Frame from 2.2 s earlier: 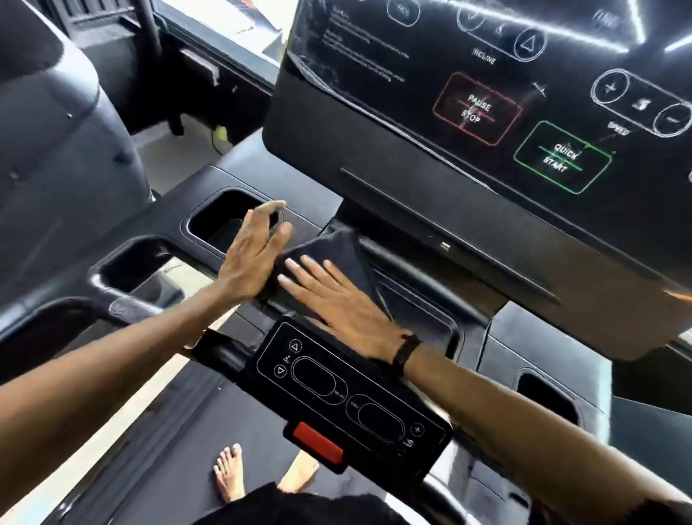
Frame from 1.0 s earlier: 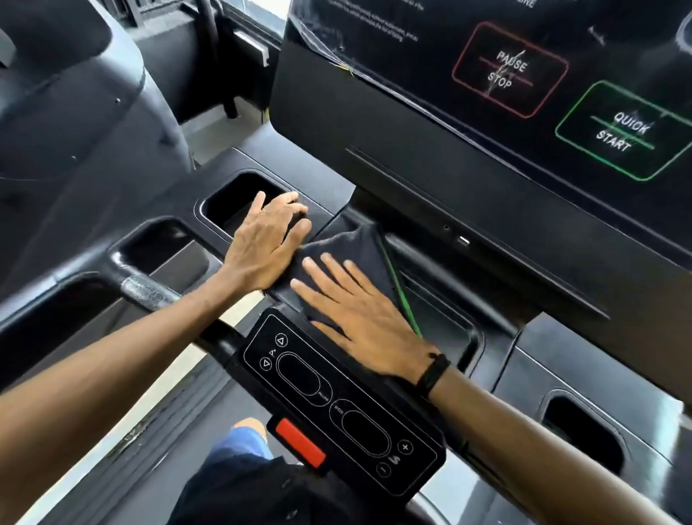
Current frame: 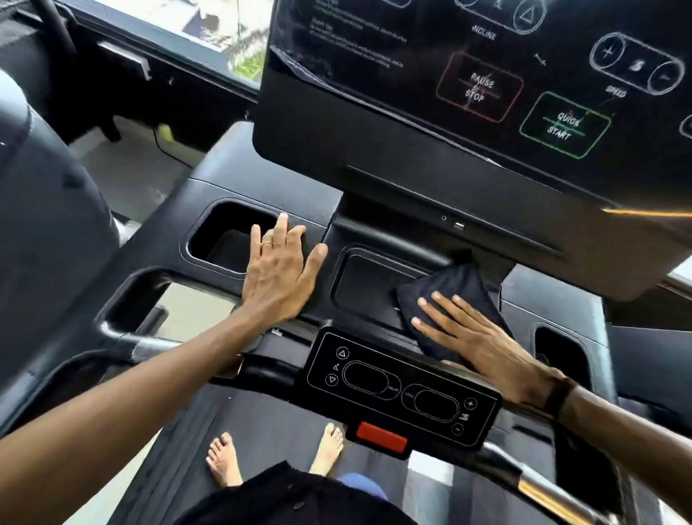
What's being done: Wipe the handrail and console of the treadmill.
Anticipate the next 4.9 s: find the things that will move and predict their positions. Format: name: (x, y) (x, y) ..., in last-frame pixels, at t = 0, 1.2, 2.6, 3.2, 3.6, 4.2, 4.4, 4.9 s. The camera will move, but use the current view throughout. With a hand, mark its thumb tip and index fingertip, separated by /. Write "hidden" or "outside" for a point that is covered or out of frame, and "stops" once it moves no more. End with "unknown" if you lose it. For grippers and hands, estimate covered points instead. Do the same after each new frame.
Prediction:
dark cleaning cloth with green trim: (446, 305) (360, 282) (302, 221) (290, 181) (231, 197) (154, 218) (192, 192) (142, 243)
left hand: (321, 247)/(299, 230) (309, 240)/(297, 229) (163, 214)/(140, 205) (140, 203)/(139, 202) (136, 203)/(134, 201) (92, 197)/(100, 193) (84, 195)/(98, 192) (22, 189)/(46, 179)
right hand: (439, 355)/(417, 316) (360, 323)/(324, 307) (266, 198)/(304, 194) (271, 158)/(301, 150) (198, 201)/(212, 170) (93, 243)/(127, 252) (155, 195)/(164, 187) (94, 278)/(97, 256)

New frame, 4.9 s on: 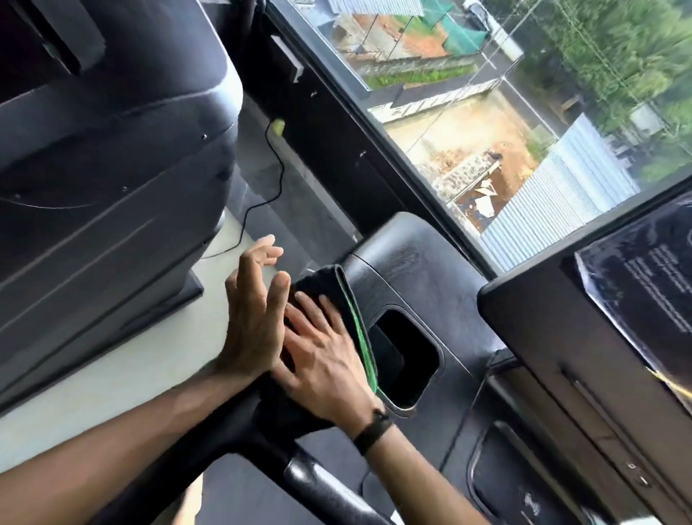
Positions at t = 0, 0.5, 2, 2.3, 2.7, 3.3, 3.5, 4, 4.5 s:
dark cleaning cloth with green trim: (324, 336) (367, 364) (355, 380) (373, 382) (406, 428) (411, 388) (426, 420) (447, 340) (431, 433)
left hand: (283, 270)/(284, 245) (340, 312)/(328, 270) (345, 314)/(334, 280) (339, 317)/(332, 285) (338, 307)/(327, 279) (321, 313)/(300, 290) (330, 320)/(314, 294) (335, 329)/(335, 301) (328, 316)/(328, 309)
right hand: (273, 357)/(274, 323) (324, 362)/(374, 329) (311, 374)/(364, 380) (334, 395)/(377, 381) (356, 435)/(408, 402) (410, 353)/(450, 337) (415, 401)/(459, 383) (452, 310)/(462, 318) (410, 418)/(470, 411)

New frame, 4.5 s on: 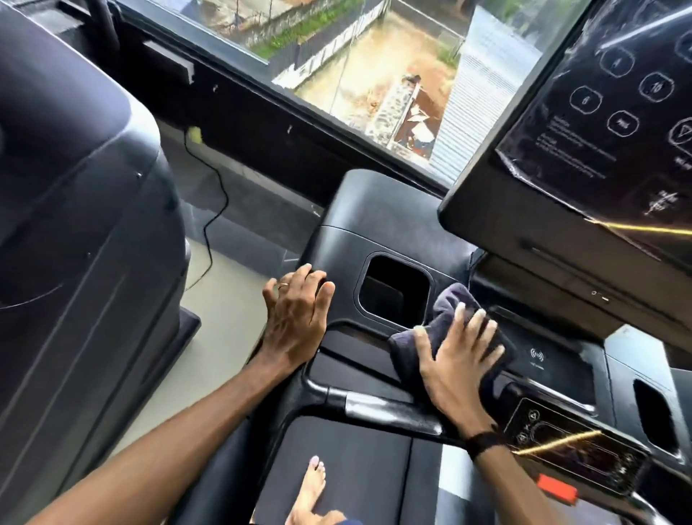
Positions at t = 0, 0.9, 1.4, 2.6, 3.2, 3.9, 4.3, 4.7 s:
dark cleaning cloth with green trim: (443, 336) (428, 336) (421, 335) (387, 420) (342, 419) (335, 408) (351, 411) (383, 415)
left hand: (326, 282)/(323, 278) (314, 283)/(305, 283) (317, 349)/(297, 330) (308, 399)/(283, 368) (306, 391)/(269, 363) (315, 392)/(272, 374) (319, 397)/(281, 375) (315, 397)/(282, 375)
right hand: (422, 331)/(467, 307) (443, 392)/(448, 334) (428, 343)/(418, 313) (384, 445)/(397, 409) (313, 448)/(327, 406) (337, 425)/(346, 401) (357, 439)/(370, 404) (382, 446)/(398, 404)

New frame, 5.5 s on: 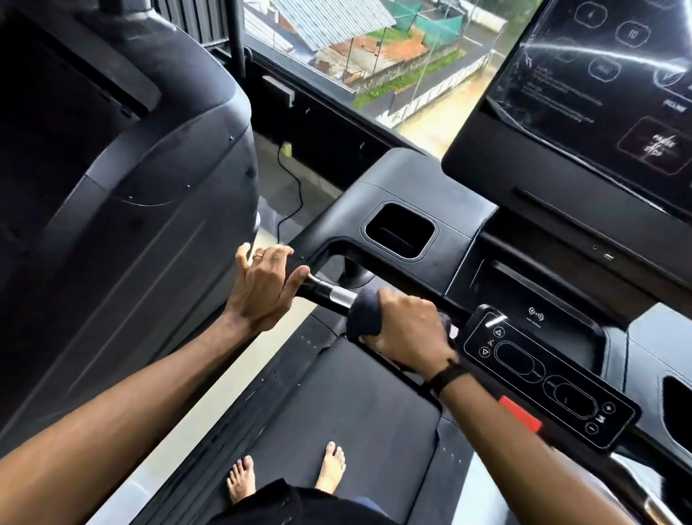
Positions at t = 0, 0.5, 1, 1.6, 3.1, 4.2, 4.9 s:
dark cleaning cloth with green trim: (371, 316) (309, 291) (323, 292) (323, 292) (336, 307) (387, 325) (467, 199)
left hand: (304, 264)/(286, 257) (296, 258)/(274, 251) (251, 277)/(226, 271) (246, 322)/(210, 294) (279, 315)/(257, 281) (282, 308)/(262, 278) (229, 271)/(218, 263)
right hand: (359, 336)/(379, 309) (292, 297)/(318, 280) (308, 299)/(333, 281) (301, 310)/(327, 273) (323, 324)/(351, 294) (370, 339)/(401, 311) (489, 191)/(494, 176)

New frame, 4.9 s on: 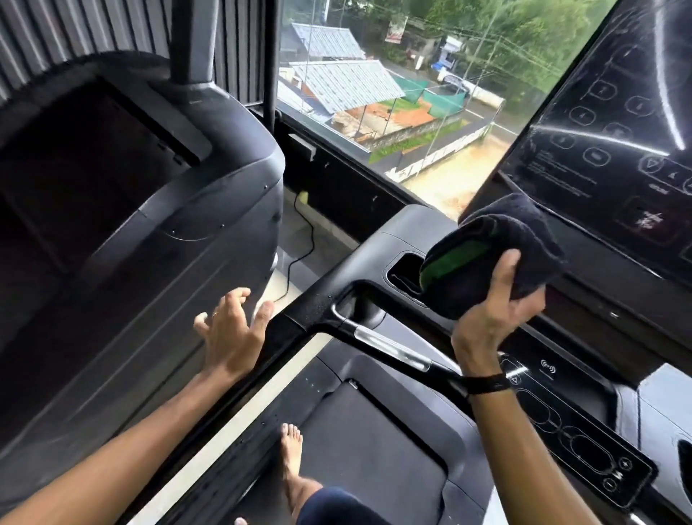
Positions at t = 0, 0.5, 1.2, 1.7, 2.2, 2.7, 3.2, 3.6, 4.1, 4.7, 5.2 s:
dark cleaning cloth with green trim: (487, 254) (312, 305) (323, 283) (305, 322) (272, 329) (256, 336) (267, 331) (222, 378) (233, 349) (255, 331) (254, 352)
left hand: (268, 304)/(253, 297) (256, 324)/(241, 318) (235, 319)/(217, 318) (232, 318)/(212, 320) (234, 313)/(213, 312) (118, 405)/(89, 407) (112, 413)/(79, 420) (101, 418)/(83, 423) (104, 416)/(98, 426) (107, 414)/(90, 423) (4, 491)/outside
right hand: (505, 249)/(509, 238) (272, 296)/(296, 294) (297, 278)/(312, 283) (285, 310)/(282, 308) (232, 326)/(246, 331) (221, 337)/(237, 338) (237, 326)/(251, 334) (182, 376)/(203, 378) (204, 353)/(222, 357) (225, 335)/(243, 345) (222, 351)/(230, 351)

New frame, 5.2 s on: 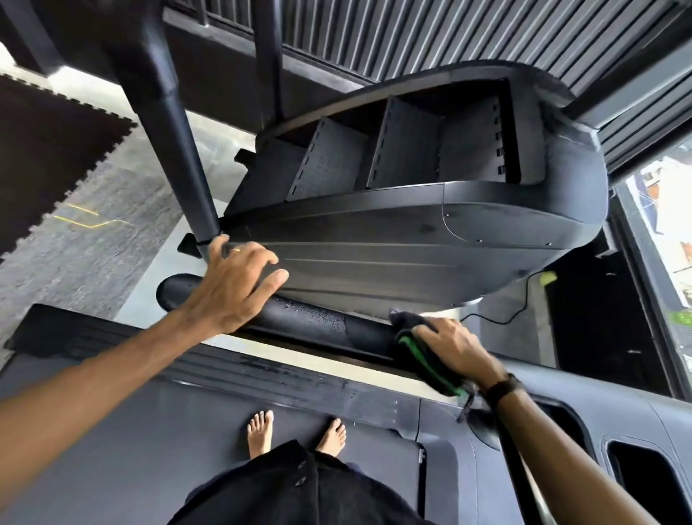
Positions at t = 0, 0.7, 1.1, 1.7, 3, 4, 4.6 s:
dark cleaning cloth with green trim: (427, 352) (366, 344) (328, 314) (368, 319) (286, 303) (232, 302) (199, 293)
left hand: (282, 270)/(274, 265) (267, 263)/(258, 275) (268, 263)/(257, 273) (264, 256)/(252, 275) (205, 241)/(225, 249) (176, 225)/(206, 228) (123, 208)/(160, 228)
right hand: (413, 325)/(411, 330) (364, 327)/(357, 318) (308, 287)/(316, 305) (338, 295)/(348, 309) (262, 272)/(287, 282) (218, 274)/(247, 286) (179, 261)/(205, 265)

